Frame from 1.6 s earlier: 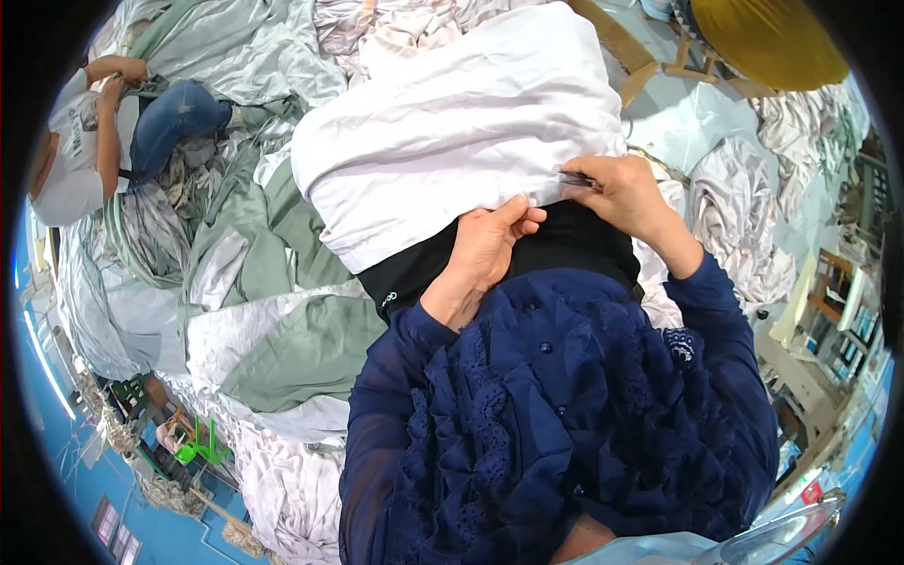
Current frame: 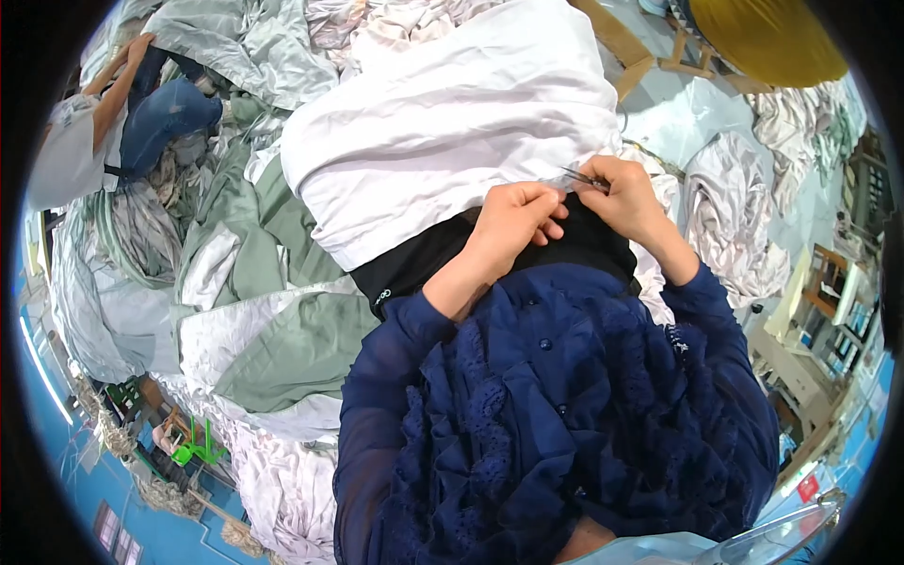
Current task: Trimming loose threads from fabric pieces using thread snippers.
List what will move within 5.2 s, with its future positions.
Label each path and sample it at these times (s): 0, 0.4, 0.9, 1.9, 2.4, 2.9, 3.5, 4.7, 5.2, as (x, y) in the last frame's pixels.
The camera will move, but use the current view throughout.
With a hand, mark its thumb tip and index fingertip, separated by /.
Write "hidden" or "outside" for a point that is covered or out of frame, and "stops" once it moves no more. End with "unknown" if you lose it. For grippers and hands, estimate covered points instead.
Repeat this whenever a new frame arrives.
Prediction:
black thread snippers: (586, 179) (585, 208) (566, 204) (556, 206) (565, 200) (579, 191) (550, 203) (547, 205) (560, 203)
left hand: (560, 200)/(564, 211) (553, 194)/(560, 201) (551, 209)/(556, 220) (543, 218)/(550, 227) (542, 214)/(544, 227) (551, 188)/(541, 200) (532, 205)/(527, 211) (539, 211)/(532, 218) (528, 214)/(522, 220)
right hand: (580, 189)/(584, 182) (578, 214)/(576, 210) (578, 197)/(568, 219) (564, 200)/(560, 222) (568, 189)/(560, 212) (583, 179)/(567, 198) (561, 196)/(558, 218) (554, 199)/(556, 218) (564, 210)/(556, 215)

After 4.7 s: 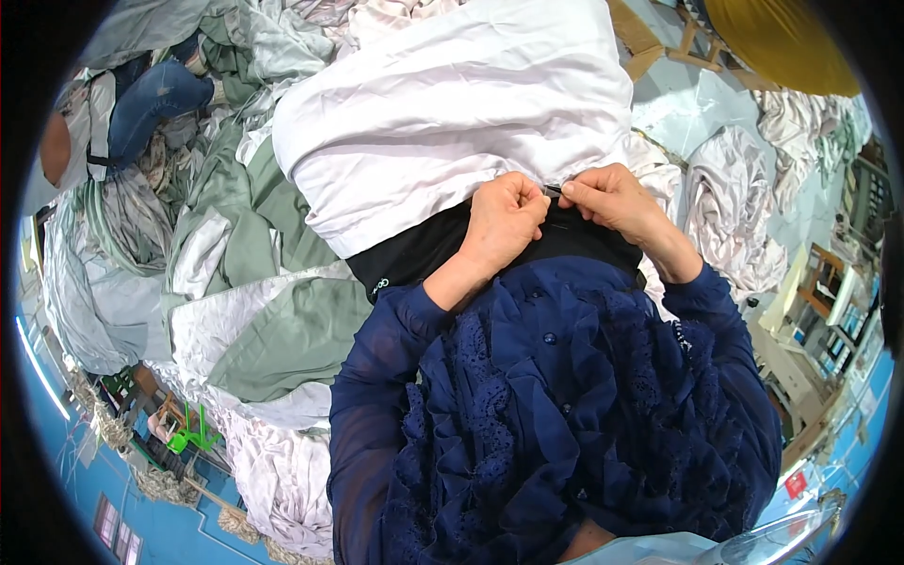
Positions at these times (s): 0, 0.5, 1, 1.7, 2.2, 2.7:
black thread snippers: (557, 192) (571, 191) (644, 139) (630, 158) (637, 164) (631, 105)
white fabric piece: (455, 112) (462, 109) (502, 66) (502, 66) (542, 74) (459, 94)
left hand: (547, 198)/(540, 205) (537, 201)/(530, 208) (635, 99)/(628, 101) outside (533, 11)/outside (449, 207)/(448, 169)
right hand: (564, 187)/(564, 206) (575, 199)/(566, 203) (630, 146)/(616, 137) (622, 162)/(612, 158) (616, 153)/(621, 132) (607, 100)/(614, 101)

